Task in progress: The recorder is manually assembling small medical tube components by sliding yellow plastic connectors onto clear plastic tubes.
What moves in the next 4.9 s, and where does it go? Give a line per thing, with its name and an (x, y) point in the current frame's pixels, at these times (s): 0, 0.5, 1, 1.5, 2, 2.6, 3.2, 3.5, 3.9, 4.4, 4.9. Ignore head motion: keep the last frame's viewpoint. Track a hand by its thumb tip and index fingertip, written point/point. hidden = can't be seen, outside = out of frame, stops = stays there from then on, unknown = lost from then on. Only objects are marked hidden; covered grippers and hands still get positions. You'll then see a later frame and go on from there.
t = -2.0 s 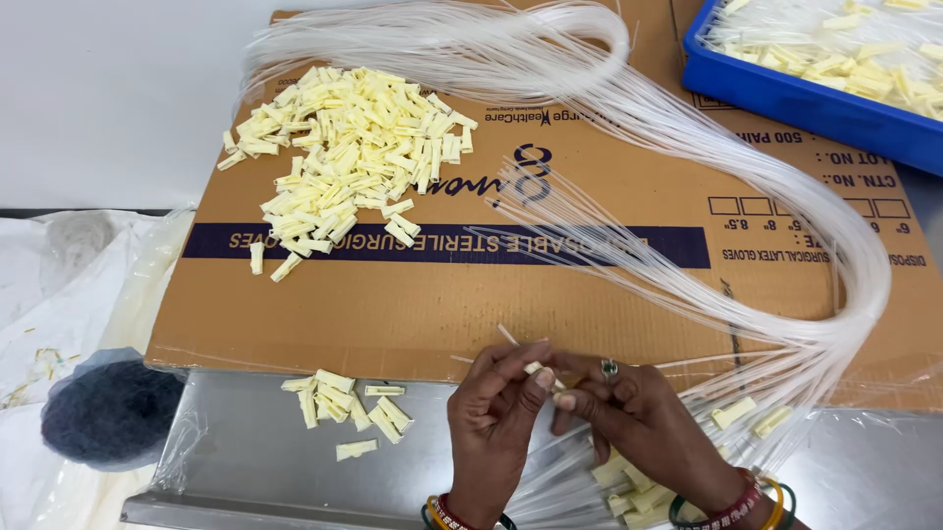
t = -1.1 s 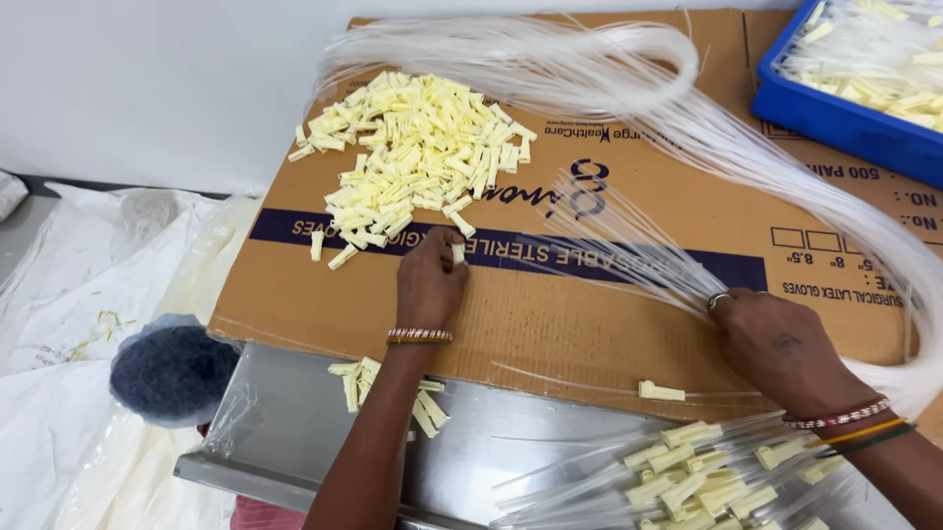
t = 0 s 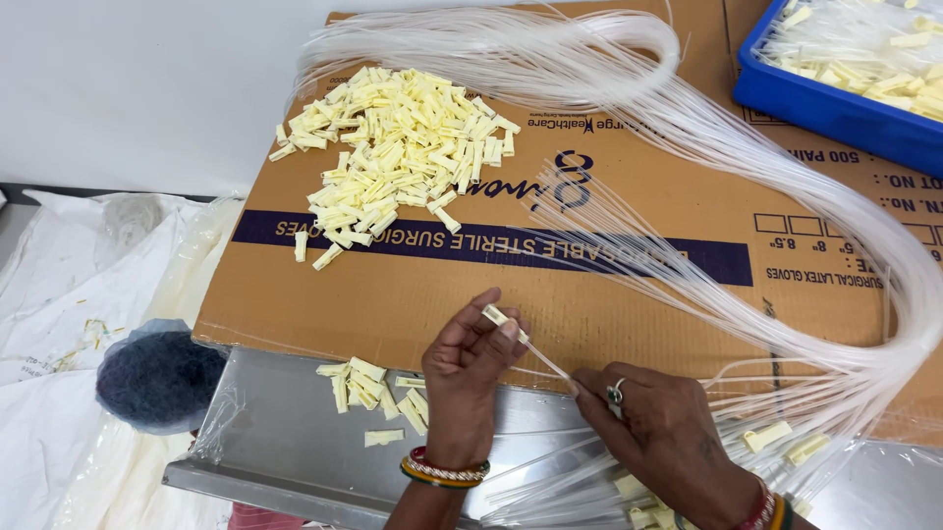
yellow plastic connector: (504, 324) (649, 381) (649, 381) hidden hidden hidden hidden hidden hidden hidden hidden
clear plastic tube: (548, 361) (558, 377) (558, 377) hidden hidden hidden hidden hidden hidden hidden hidden
yellow plastic connector: (446, 219) (446, 219) (446, 272) (481, 310) (486, 317) (655, 379) hidden hidden hidden hidden hidden
clear plastic tube: hidden hidden hidden (531, 340) (543, 347) (551, 366) (515, 350) hidden hidden hidden hidden
yellow plastic connector: (327, 256) (327, 256) (327, 256) (327, 256) (327, 256) (327, 256) (445, 293) (488, 307) (498, 314) (649, 405) hidden
clear plastic tube: hidden hidden hidden hidden hidden (560, 313) (521, 332) (538, 350) (549, 353) (556, 373) hidden
left hand: (505, 329)/(495, 292) (460, 287)/(469, 262) (451, 275)/(450, 258) (476, 305)/(477, 286) (488, 312)/(481, 292) (425, 304)/(415, 292) (444, 294)/(443, 281) (485, 312)/(485, 279) (507, 324)/(493, 284) (477, 333)/(482, 322) (313, 248)/(310, 241)
right hand: (581, 396)/(574, 378) (699, 410)/(692, 383) (688, 303)/(684, 297) (567, 374)/(566, 360) (576, 385)/(580, 375) (674, 401)/(666, 363) (575, 352)/(561, 335) (574, 391)/(569, 378) (576, 390)/(578, 375) (683, 410)/(673, 394) (689, 315)/(683, 313)

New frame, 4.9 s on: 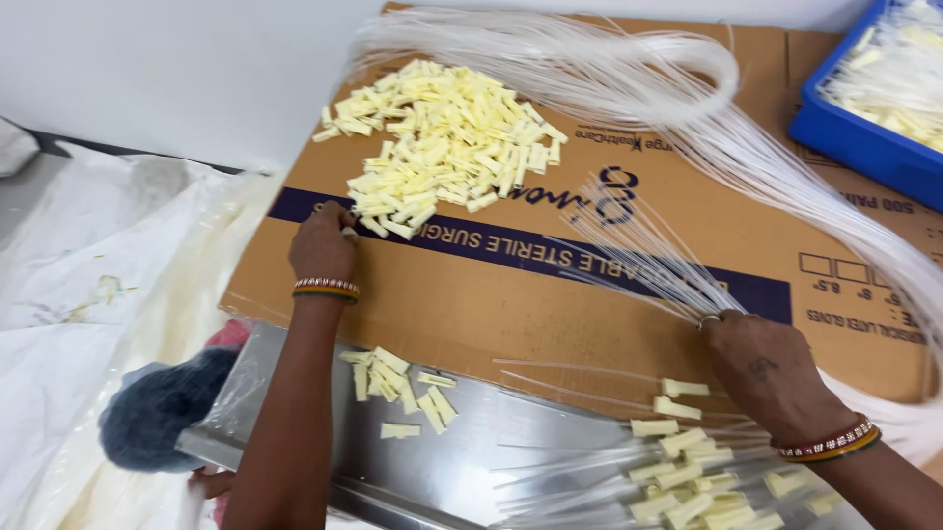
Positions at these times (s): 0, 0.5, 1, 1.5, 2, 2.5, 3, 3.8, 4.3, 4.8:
yellow plastic connector: (348, 230) (566, 312) (571, 314) (681, 406) hidden hidden hidden hidden hidden hidden
clear plastic tube: hidden (586, 348) (614, 359) (601, 361) hidden hidden hidden hidden hidden hidden
yellow plastic connector: hidden hidden hidden hidden (378, 217) (555, 312) (584, 329) (660, 399) hidden hidden
clear plastic tube: hidden hidden hidden hidden hidden (586, 351) (614, 362) (611, 372) hidden hidden
yellow plastic connector: hidden hidden hidden hidden hidden (430, 251) (430, 251) (430, 251) (424, 249) (565, 327)
left hand: (353, 230)/(351, 224) (563, 325)/(561, 279) (584, 329)/(569, 283) (530, 312)/(537, 301) (392, 224)/(367, 223) (555, 324)/(555, 278) (594, 339)/(588, 298) (590, 351)/(603, 338) (425, 257)/(421, 240) (554, 333)/(549, 301)
right hand: (730, 345)/(723, 342) (634, 380)/(623, 357) (643, 403)/(645, 389) (712, 414)/(707, 390) (726, 346)/(722, 341) (620, 376)/(610, 350) (626, 386)/(635, 381) (680, 412)/(677, 385) (735, 354)/(728, 349) (614, 390)/(599, 358)

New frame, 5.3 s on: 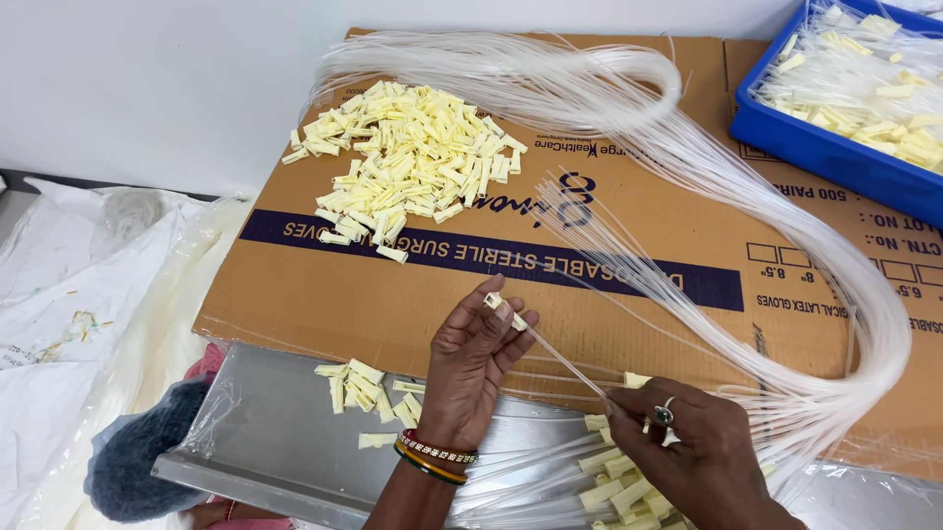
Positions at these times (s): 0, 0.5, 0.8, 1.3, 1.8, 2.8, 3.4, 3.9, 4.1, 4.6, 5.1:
yellow plastic connector: (505, 311) (534, 342) (546, 350) hidden hidden hidden hidden hidden hidden hidden hidden
clear plastic tube: (567, 364) (571, 373) (523, 318) hidden hidden hidden hidden hidden hidden hidden hidden
yellow plastic connector: (392, 253) (392, 253) (392, 253) (391, 254) (440, 281) (484, 317) hidden hidden hidden hidden hidden
clear plastic tube: hidden hidden hidden hidden (547, 296) (533, 353) hidden hidden hidden hidden hidden
yellow plastic connector: hidden hidden hidden hidden hidden (440, 211) (440, 211) (427, 271) (439, 281) (478, 314) (500, 321)
clear plastic tube: hidden hidden hidden hidden hidden hidden hidden hidden hidden (527, 316) (540, 342)
left hand: (503, 315)/(504, 283) (542, 348)/(532, 311) (552, 356)/(549, 327) (398, 297)/(411, 264) (450, 284)/(440, 269) (494, 319)/(489, 291) (433, 270)/(430, 260) (418, 263)/(422, 264) (465, 279)/(473, 268) (475, 307)/(481, 280) (504, 331)/(501, 290)
right hand: (614, 416)/(613, 397) (588, 393)/(588, 345) (580, 369)/(562, 347) (683, 375)/(681, 349) (609, 338)/(603, 322) (558, 387)/(558, 373) (687, 376)/(681, 348) (724, 348)/(725, 341) (691, 315)/(684, 302) (570, 339)/(565, 331) (556, 364)/(555, 351)

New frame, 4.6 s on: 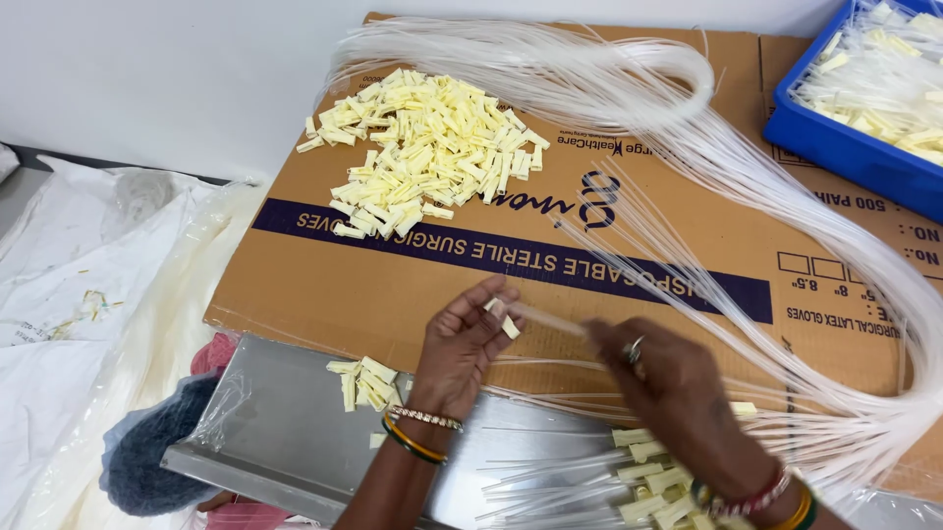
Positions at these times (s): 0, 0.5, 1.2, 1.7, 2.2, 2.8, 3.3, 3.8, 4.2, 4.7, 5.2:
yellow plastic connector: (502, 317) (526, 326) (576, 364) hidden hidden hidden hidden hidden hidden hidden hidden
clear plastic tube: (551, 319) (565, 347) (594, 380) hidden hidden hidden hidden hidden hidden hidden hidden
yellow plastic connector: hidden hidden hidden hidden hidden (486, 282) (512, 306) (516, 315) (527, 335) (549, 346) hidden
clear plastic tube: hidden hidden hidden hidden hidden (535, 318) (562, 345) (562, 353) (568, 364) (578, 370) hidden
left hand: (497, 308)/(503, 279) (528, 335)/(524, 291) (585, 372)/(587, 335) (439, 199)/(428, 204) (445, 207)/(443, 200) (492, 294)/(493, 269) (512, 308)/(513, 277) (516, 316)/(516, 286) (526, 338)/(520, 302) (549, 347)/(536, 330) (488, 364)/(486, 337)
right hand: (596, 346)/(590, 336) (581, 371)/(580, 358) (589, 389)/(598, 336) (722, 329)/(723, 332) (694, 307)/(695, 305) (575, 349)/(570, 335) (594, 385)/(595, 370) (591, 389)/(592, 379) (592, 372)/(591, 392) (586, 372)/(576, 323) (717, 438)/(721, 373)

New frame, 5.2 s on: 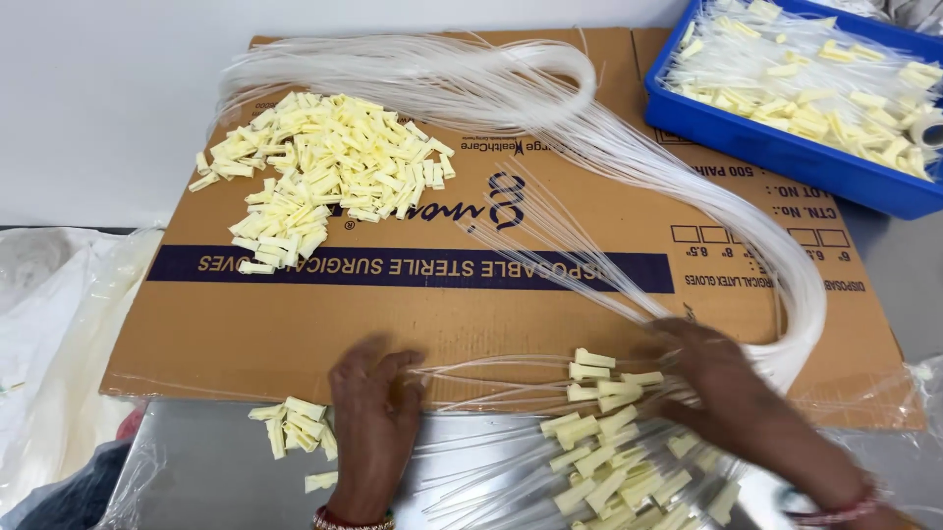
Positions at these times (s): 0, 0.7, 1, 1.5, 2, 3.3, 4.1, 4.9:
bunch of tubes with yellow connectors: (611, 456) (629, 446) (621, 457) (603, 487) stops
handful of yellow connectors: (277, 236) (277, 236) (279, 229) (359, 283) stops
yellow plastic connector: hidden hidden hidden hidden hidden (452, 344) (548, 414) hidden
clear plastic tube: hidden hidden hidden hidden (474, 342) (507, 381) (505, 389) hidden
yellow plastic connector: hidden hidden hidden (443, 295) (443, 295) (443, 295) (443, 295) (460, 328)
left hand: (418, 383)/(413, 357) (613, 439)/(599, 382) (236, 206)/(202, 208) (362, 284)/(351, 266) (416, 346)/(428, 334) (467, 355)/(451, 312) (486, 373)/(501, 353) (461, 333)/(460, 301)
right hand: (645, 411)/(640, 349) (636, 367)/(656, 335) (668, 322)/(658, 319) (596, 321)/(604, 312) (522, 360)/(517, 350) (540, 410)/(545, 403) (570, 424)/(571, 412) (609, 334)/(599, 316)

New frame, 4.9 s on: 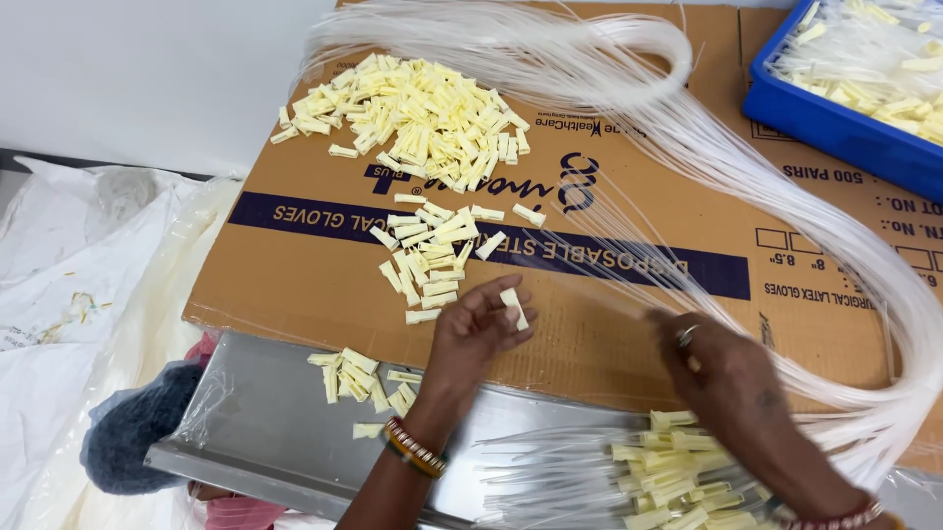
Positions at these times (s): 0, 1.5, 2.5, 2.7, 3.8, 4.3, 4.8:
yellow plastic connector: (421, 315) hidden (557, 335) hidden hidden hidden hidden
yellow plastic connector: hidden hidden hidden (521, 320) (654, 428) (656, 388) hidden
clear plastic tube: hidden hidden hidden (582, 348) (579, 390) hidden hidden
yellow plastic connector: hidden hidden (480, 285) (480, 285) (480, 285) (477, 268) (505, 316)
left hand: (516, 313)/(518, 281) (438, 312)/(418, 300) (563, 347)/(557, 317) (518, 322)/(517, 294) (533, 366)/(538, 351) (472, 285)/(478, 254) (496, 319)/(496, 299)
right hand: (670, 336)/(662, 315) (712, 343)/(708, 337) (576, 361)/(568, 343) (607, 378)/(607, 361) (685, 448)/(678, 413) (687, 324)/(680, 318) (590, 374)/(576, 354)

